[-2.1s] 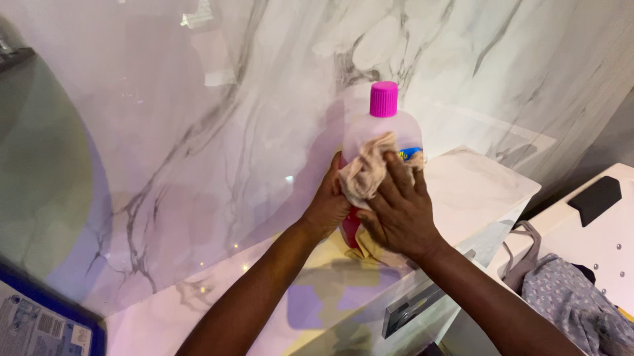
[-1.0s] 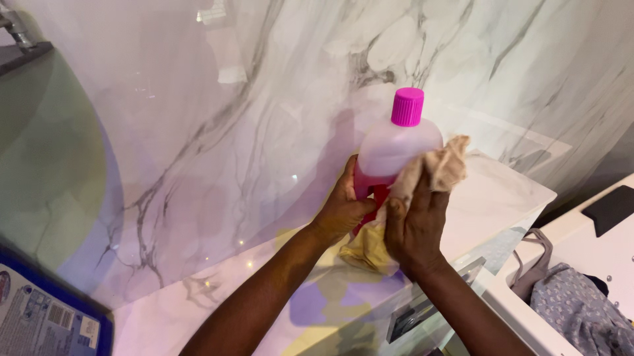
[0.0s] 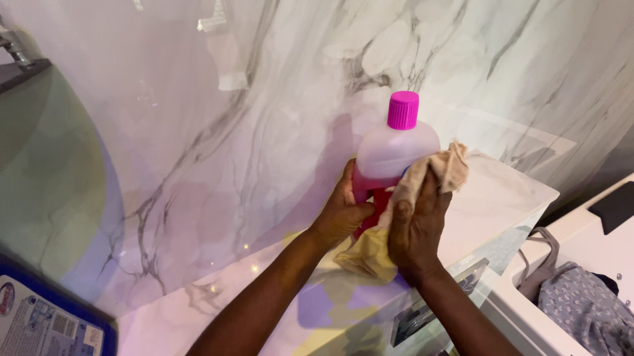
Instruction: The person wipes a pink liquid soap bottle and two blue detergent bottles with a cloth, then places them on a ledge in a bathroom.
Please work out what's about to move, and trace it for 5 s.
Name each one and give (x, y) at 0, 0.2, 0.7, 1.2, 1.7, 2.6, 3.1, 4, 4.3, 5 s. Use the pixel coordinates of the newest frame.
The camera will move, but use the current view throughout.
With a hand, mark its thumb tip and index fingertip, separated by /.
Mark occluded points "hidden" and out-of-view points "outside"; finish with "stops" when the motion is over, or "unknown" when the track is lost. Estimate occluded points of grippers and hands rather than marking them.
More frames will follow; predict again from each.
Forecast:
beige cloth: (401, 206) (399, 208) (395, 168) (378, 162) (407, 180) (410, 200) (407, 192) (365, 171) (358, 179) (412, 208)
left hand: (374, 209)/(373, 155) (377, 208)/(375, 157) (386, 202)/(373, 154) (385, 209)/(376, 156) (378, 209)/(379, 157) (390, 211)/(379, 156) (383, 205)/(380, 158) (376, 196)/(384, 177) (375, 202)/(381, 175) (378, 208)/(376, 155)
right hand: (402, 201)/(430, 160) (414, 185)/(448, 148) (377, 180)/(390, 139) (360, 172)/(368, 142) (404, 172)/(412, 139) (443, 124)/(430, 124) (400, 177)/(430, 140) (343, 181)/(356, 160) (352, 206)/(355, 175) (419, 179)/(450, 134)

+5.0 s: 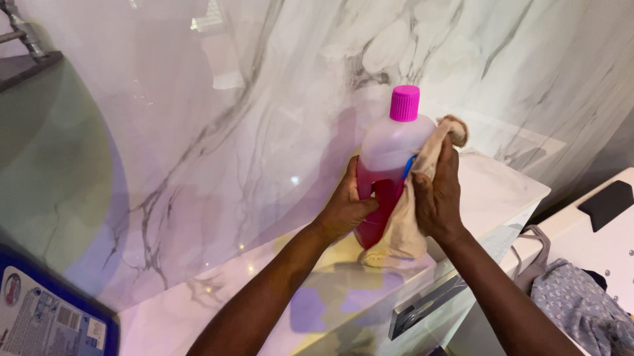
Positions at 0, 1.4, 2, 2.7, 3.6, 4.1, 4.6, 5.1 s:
pink cleaner bottle with magenta cap: (392, 173) (402, 179) (406, 176) (387, 178) (383, 183) stops
beige cloth: (411, 203) (409, 247) (406, 248) (393, 245) (392, 212) (393, 209) (399, 224) (396, 213)
left hand: (378, 204)/(375, 152) (378, 197)/(357, 150) (425, 195)/(362, 133) (415, 195)/(361, 130) (388, 190)/(375, 123) (378, 188)/(374, 125) (387, 188)/(373, 124) (382, 184)/(373, 124)
right hand: (418, 174)/(447, 130) (427, 213)/(445, 190) (415, 231)/(439, 207) (388, 253)/(404, 224) (378, 215)/(392, 176) (414, 160)/(420, 121) (407, 191)/(403, 169) (413, 163)/(427, 131)

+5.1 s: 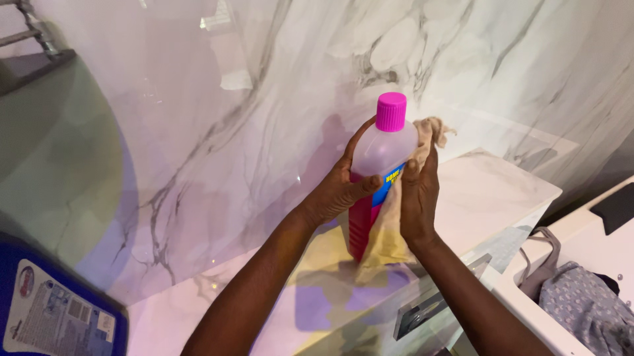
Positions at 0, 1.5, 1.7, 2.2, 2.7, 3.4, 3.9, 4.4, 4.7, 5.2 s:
beige cloth: (396, 210) (355, 220) (362, 198) (356, 214) (360, 241) (401, 168) (411, 167) (420, 185) (420, 208) (406, 238)
left hand: (380, 180)/(374, 120) (344, 137)/(382, 126) (341, 136)/(382, 130) (341, 140)/(378, 129) (352, 142)/(382, 125) (348, 150)/(375, 132) (388, 198)/(377, 129) (390, 197)/(379, 126) (382, 194)/(381, 136) (348, 173)/(365, 139)
right hand: (413, 159)/(429, 127) (367, 230)/(355, 221) (365, 219)/(360, 190) (368, 235)/(357, 221) (375, 256)/(352, 243) (389, 148)/(381, 112) (379, 88)/(380, 98) (421, 106)/(397, 109) (426, 136)/(400, 141) (407, 190)/(393, 184)

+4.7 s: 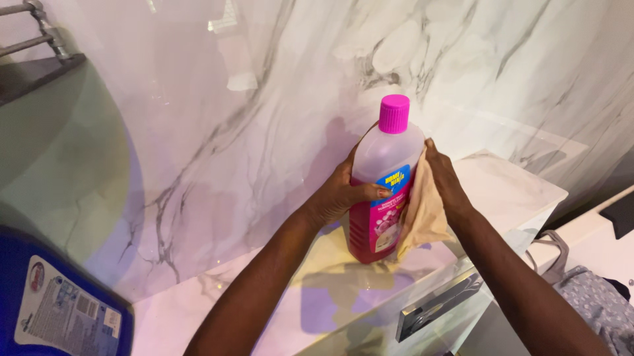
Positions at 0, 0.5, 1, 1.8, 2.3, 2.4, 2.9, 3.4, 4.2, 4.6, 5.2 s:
pink cleaner bottle with magenta cap: (382, 184) (376, 177) (375, 178) (373, 178) (373, 176) (374, 175) (375, 175) (373, 173) (372, 174) (370, 169) (366, 167)
beige cloth: (423, 210) (408, 239) (408, 234) (404, 243) (399, 240) (392, 234) (372, 238) (376, 247) (371, 253) (361, 247) (385, 251)
left hand: (384, 195)/(384, 138) (352, 174)/(368, 141) (349, 174)/(366, 141) (349, 173)/(365, 144) (349, 172)/(364, 139) (349, 172)/(365, 138) (352, 173)/(367, 147) (351, 171)/(364, 138) (352, 173)/(362, 140) (350, 165)/(364, 149) (348, 160)/(359, 144)
right hand: (429, 139)/(403, 144) (409, 192)/(396, 186) (408, 191)/(403, 182) (399, 209)/(395, 202) (409, 224)/(417, 197) (397, 219)/(404, 191) (382, 218)/(383, 201) (389, 230)/(393, 208) (386, 251)/(379, 227) (372, 259)/(359, 240) (397, 254)/(379, 242)

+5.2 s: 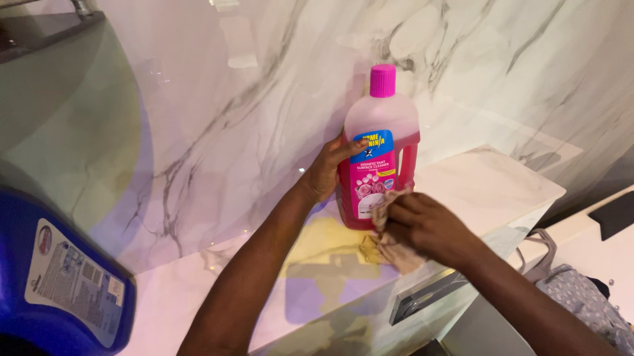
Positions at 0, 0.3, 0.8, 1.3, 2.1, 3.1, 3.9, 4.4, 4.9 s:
beige cloth: (391, 235) (404, 229) (369, 215) (377, 216) (419, 222) (412, 230) (414, 234) (412, 231) (404, 227)
left hand: (362, 142)/(372, 128) (363, 142)/(375, 131) (366, 145)/(376, 135) (367, 146)/(379, 133) (363, 142)/(374, 133) (360, 151)/(369, 136) (352, 149)/(359, 143) (376, 164)/(342, 133) (405, 187)/(339, 135)
right hand: (403, 239)/(386, 227) (414, 234)/(396, 216) (357, 240)/(350, 228) (384, 248)/(377, 239) (416, 189)/(415, 181) (419, 204)/(417, 197) (413, 207)/(409, 190) (410, 214)/(408, 199) (400, 207)/(402, 196)

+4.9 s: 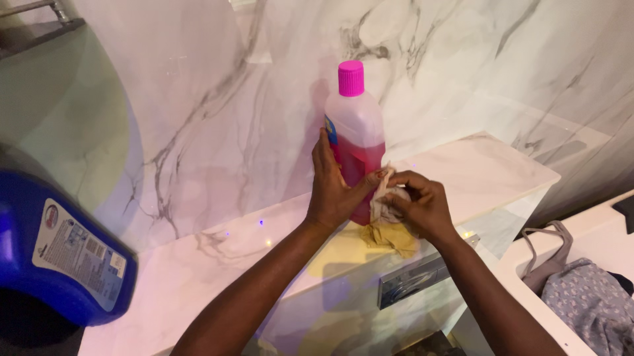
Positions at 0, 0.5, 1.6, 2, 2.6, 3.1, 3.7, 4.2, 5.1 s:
pink cleaner bottle with magenta cap: (356, 146) (358, 148) (350, 156) (348, 156) (350, 155) (353, 156) (352, 157) (353, 155) (358, 161)
beige cloth: (388, 218) (384, 218) (383, 228) (383, 213) (372, 222) (368, 210) (369, 218) (371, 213) (379, 227)
left hand: (382, 176)/(320, 130) (373, 172)/(325, 126) (357, 186)/(341, 130) (349, 187)/(341, 129) (346, 189)/(341, 129) (354, 188)/(343, 129) (355, 188)/(342, 128) (355, 187)/(342, 128) (355, 190)/(352, 141)
right hand: (384, 198)/(386, 187) (384, 183)/(381, 174) (378, 204)/(379, 197) (379, 178)/(381, 168) (356, 201)/(357, 190) (358, 178)/(371, 172) (352, 189)/(383, 168) (351, 188)/(387, 149) (370, 205)/(409, 173)

